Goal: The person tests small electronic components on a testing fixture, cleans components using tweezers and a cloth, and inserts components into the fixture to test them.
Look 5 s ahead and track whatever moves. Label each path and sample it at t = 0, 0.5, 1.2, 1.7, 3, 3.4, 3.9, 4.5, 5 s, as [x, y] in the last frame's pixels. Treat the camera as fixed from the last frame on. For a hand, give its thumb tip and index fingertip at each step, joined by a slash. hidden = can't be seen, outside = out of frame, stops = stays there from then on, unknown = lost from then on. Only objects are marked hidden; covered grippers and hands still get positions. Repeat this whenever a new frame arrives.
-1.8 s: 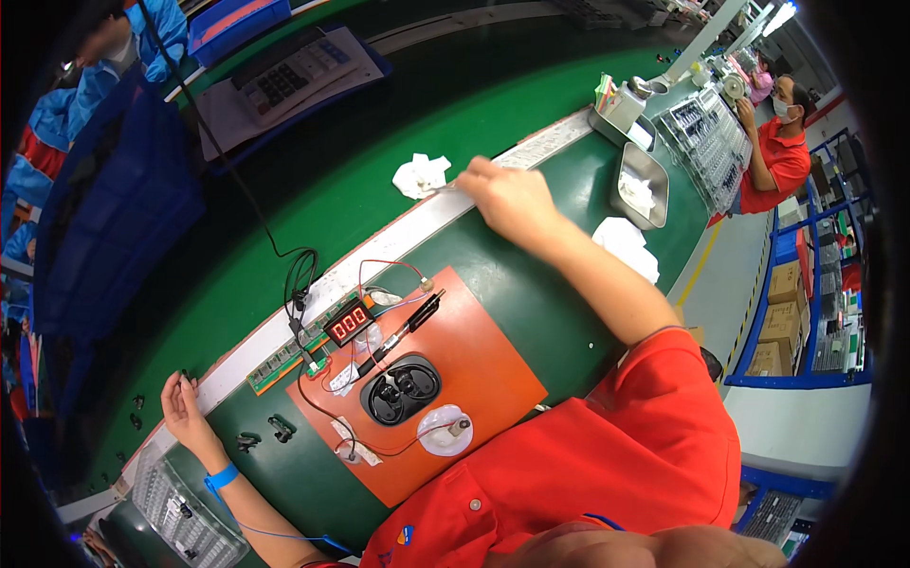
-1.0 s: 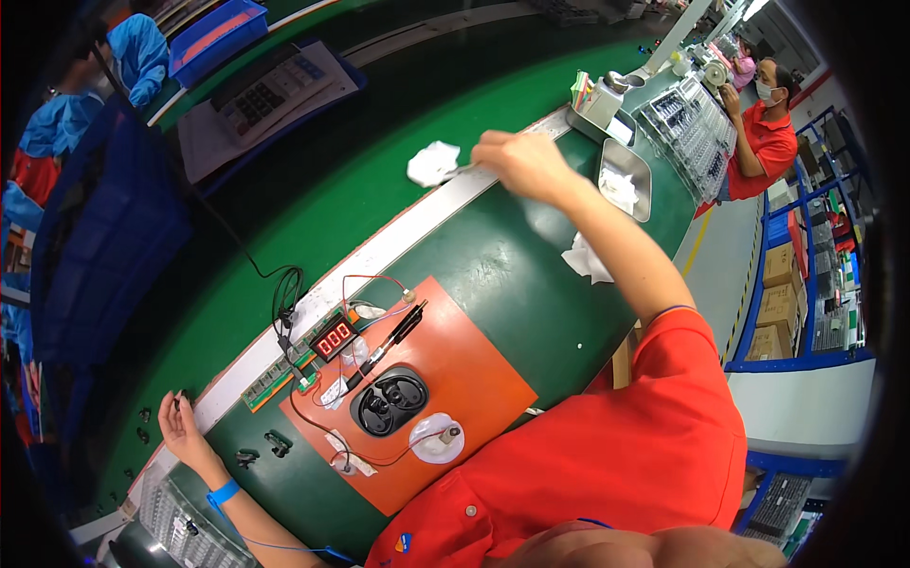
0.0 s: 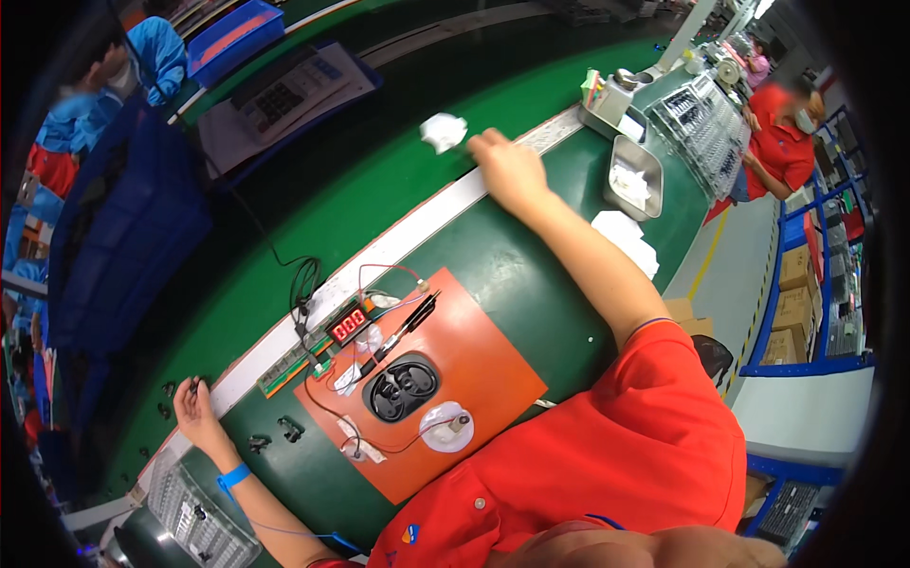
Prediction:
white cleaning cloth: [444, 132] [376, 187] [369, 193] [386, 170] [620, 83] [618, 75] [416, 187] [445, 151] [399, 176]
long metal tweezers: [432, 183] [409, 203] [410, 185] [430, 166] [648, 85] [647, 80] [435, 199] [472, 159] [427, 180]
black earbud: [195, 383] [197, 386] [195, 389] [197, 388] [209, 392] [225, 408] [239, 412] stops
black earbud: hidden [181, 369] [181, 369] [181, 369] [181, 369] [181, 369] [181, 369] [209, 321] [201, 425]
left hand: [199, 388]/[187, 380] [202, 388]/[190, 380] [201, 390]/[189, 382] [202, 390]/[190, 381] [206, 387]/[199, 377] [229, 396]/[223, 391] [215, 364]/[209, 355] [210, 328]/[206, 313] [201, 431]/[192, 421]
right hand: [477, 168]/[470, 163] [444, 191]/[436, 188] [426, 192]/[420, 189] [443, 174]/[441, 171] [659, 89]/[657, 88] [651, 87]/[647, 84] [461, 188]/[453, 188] [481, 176]/[469, 172] [441, 197]/[433, 195]

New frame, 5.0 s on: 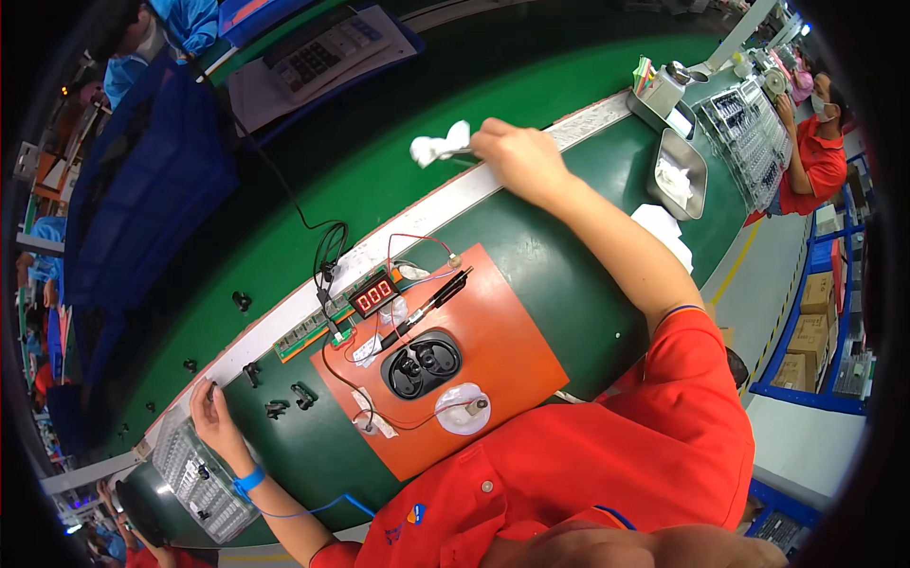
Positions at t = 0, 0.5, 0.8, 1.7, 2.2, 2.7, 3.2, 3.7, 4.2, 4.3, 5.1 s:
white cleaning cloth: [439, 145] [401, 191] [419, 164] [441, 170] [463, 144] [456, 142] [495, 118] [508, 120] [512, 120] [485, 144] [370, 168]
long metal tweezers: [468, 152] [454, 153] [445, 154] [462, 174] [490, 144] [509, 134] [526, 125] [535, 127] [537, 132] hidden hidden
black earbud: [242, 301] [242, 301] [242, 301] [242, 301] [242, 301] [242, 301] [242, 301] [290, 247] [206, 314] [201, 323] [226, 371]
right hand: [482, 171]/[473, 168] [450, 174]/[445, 175] [451, 164]/[447, 163] [481, 165]/[476, 162] [496, 155]/[493, 152] [494, 148]/[492, 145] [532, 128]/[532, 125] [540, 136]/[537, 132] [549, 142]/[541, 139] [517, 160]/[510, 157] [411, 174]/[404, 176]

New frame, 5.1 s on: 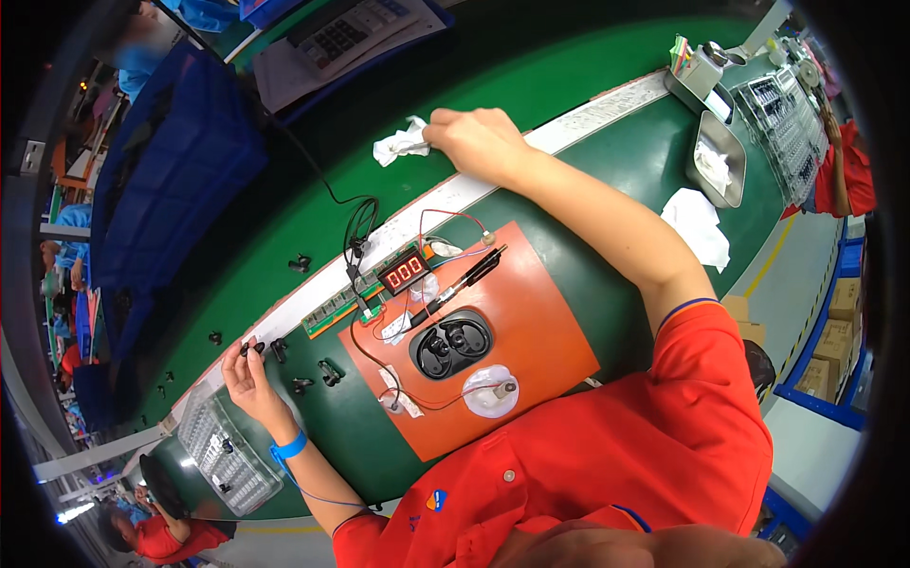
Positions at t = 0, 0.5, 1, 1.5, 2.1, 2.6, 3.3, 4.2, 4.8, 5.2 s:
white cleaning cloth: [401, 142] [419, 122] [423, 124] [435, 132] [482, 107] [505, 94] [513, 98] [540, 93] [481, 121] [436, 129]
long metal tweezers: hidden hidden hidden [459, 153] [516, 116] [532, 113] [539, 115] hidden hidden hidden
black earbud: [253, 346] [255, 348] [252, 352] [241, 361] hidden hidden hidden hidden hidden hidden
black earbud: [299, 263] [299, 263] [299, 263] [299, 263] [299, 263] [352, 208] [237, 353] [248, 362] stops
left hand: [248, 352]/[236, 341] [253, 353]/[244, 342] [253, 352]/[244, 345] [245, 357]/[236, 352] [260, 307]/[254, 294] [331, 227]/[338, 208] [221, 358]/[220, 339] [230, 362]/[229, 345] stops
right hand: [443, 147]/[436, 149] [455, 142]/[450, 142] [473, 133]/[467, 129] [491, 141]/[487, 139] [529, 135]/[523, 133] [550, 116]/[545, 115] [562, 123]/[556, 118] [588, 117]/[580, 112] [517, 154]/[509, 147] [483, 126]/[480, 123]

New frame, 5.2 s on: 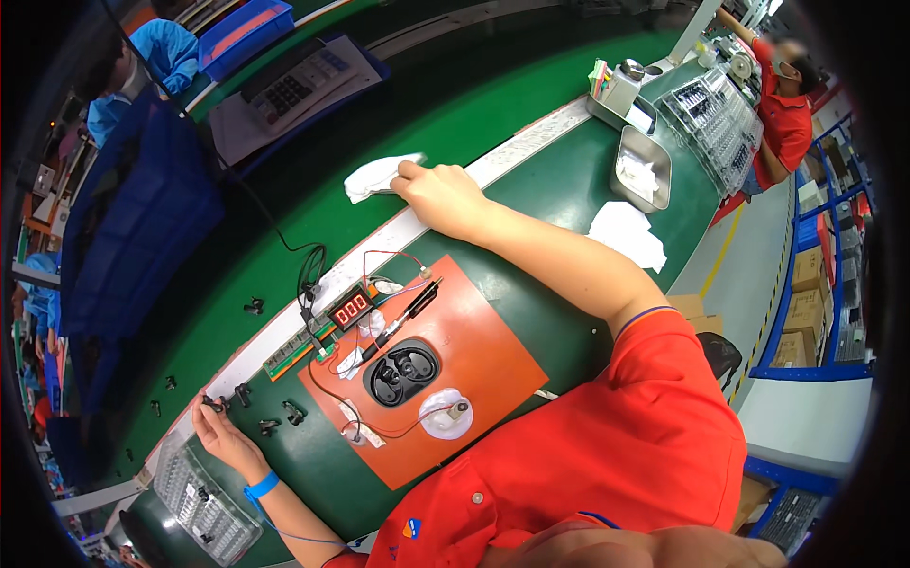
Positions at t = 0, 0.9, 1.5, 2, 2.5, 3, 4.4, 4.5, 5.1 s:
white cleaning cloth: [377, 176] [363, 164] [354, 186] [360, 208] [509, 100] [502, 181] [492, 190] stops
long metal tweezers: hidden hidden [386, 192] [389, 211] [551, 99] [539, 192] [546, 220] stops
black earbud: [215, 403] [220, 399] [222, 399] [221, 396] [221, 399] [232, 391] hidden hidden hidden
black earbud: [253, 305] [253, 305] [253, 305] [253, 305] [253, 305] [253, 305] [383, 411] [381, 412] [387, 394]
black earbud: [169, 382] [169, 382] [169, 382] [169, 382] [169, 382] [169, 382] [169, 382] [169, 382] [263, 357]
left hand: [201, 408]/[196, 393] [211, 404]/[205, 391] [211, 403]/[206, 390] [212, 401]/[208, 388] [214, 400]/[210, 388] [225, 390]/[221, 378] [243, 365]/[232, 358] [234, 345]/[222, 335] [263, 327]/[259, 314]
right hand: [419, 169]/[417, 167] [405, 184]/[399, 183] [407, 185]/[405, 185] [417, 187]/[415, 187] [562, 108]/[559, 98] [548, 193]/[548, 177] [438, 342]/[414, 371] [436, 339]/[408, 369] [436, 366]/[410, 340]

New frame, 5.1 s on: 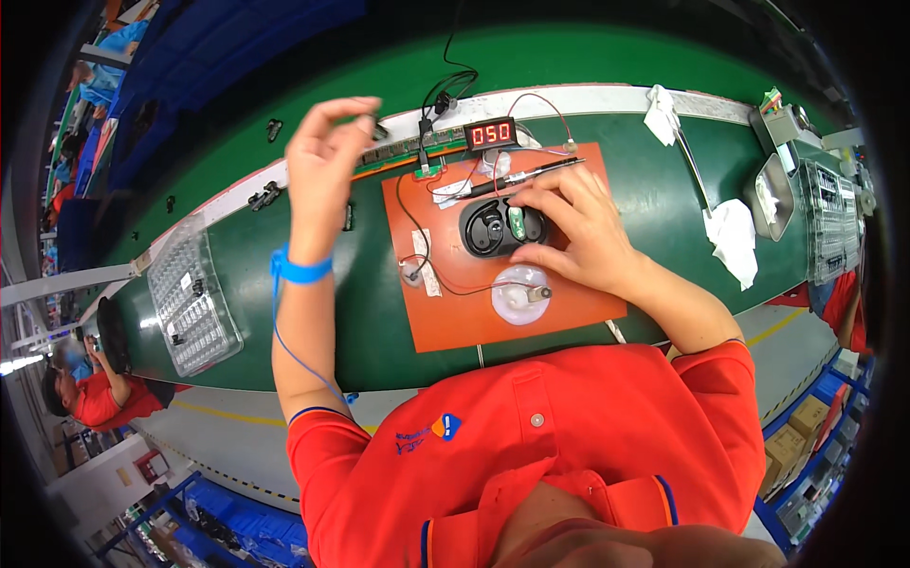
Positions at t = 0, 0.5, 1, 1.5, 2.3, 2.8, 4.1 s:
black earbud: [518, 222] [537, 287] [572, 172] [594, 61] stops
black earbud: [377, 128] [492, 217] [513, 222] [513, 222] [550, 291] [581, 120] [649, 70]
black earbud: [225, 135] [225, 135] [278, 116] [306, 107] [521, 217] [519, 215] [548, 289]
black earbud: [333, 199] [333, 199] [333, 199] [333, 199] [333, 199] hidden [316, 181]
left hand: [368, 120]/[369, 106] [515, 204]/[517, 193] [350, 114]/[347, 93] [315, 110]/[315, 98] [529, 219]/[530, 204] [383, 177]/[366, 161] [333, 176]/[329, 159]
right hand: [529, 242]/[523, 201] [559, 289]/[554, 272] [578, 197]/[575, 183] [530, 210]/[527, 168] [561, 293]/[559, 280] [576, 129]/[576, 115] [562, 286]/[557, 277]

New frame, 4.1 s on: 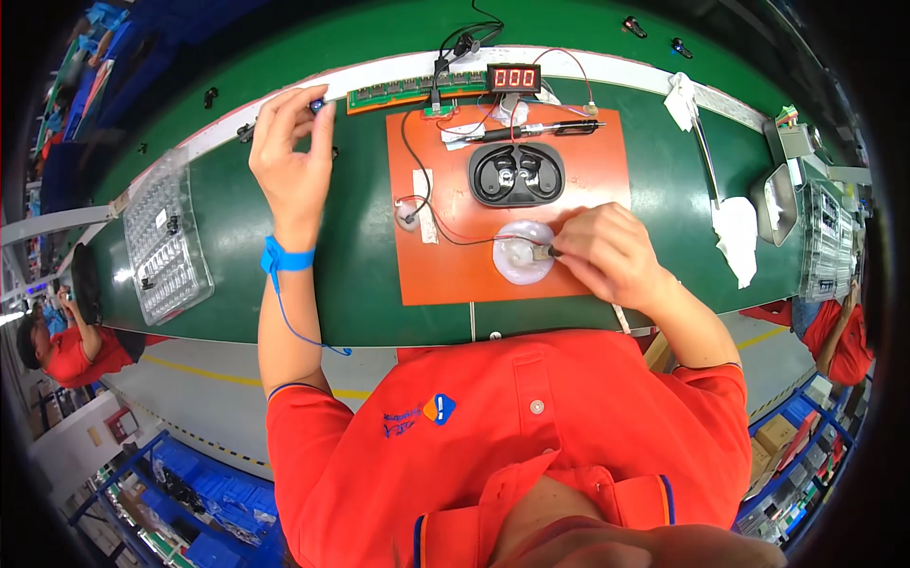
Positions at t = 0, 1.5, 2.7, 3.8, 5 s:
black earbud: [556, 251] [674, 32] stops
black earbud: [317, 105] [531, 178] [621, 70] [672, 35] [672, 35]
black earbud: hidden [371, 113] [531, 178] [563, 247] [604, 24]
black earbud: [210, 97] [210, 97] [264, 63] [532, 152] [530, 174]
left hand: [335, 109]/[333, 89] [354, 119]/[362, 89] [269, 63]/[266, 43] [546, 152]/[534, 144] [270, 60]/[260, 48]
right hand: [567, 252]/[565, 241] [529, 202]/[533, 155] [600, 84]/[603, 70] [567, 255]/[569, 234] [561, 128]/[568, 95]

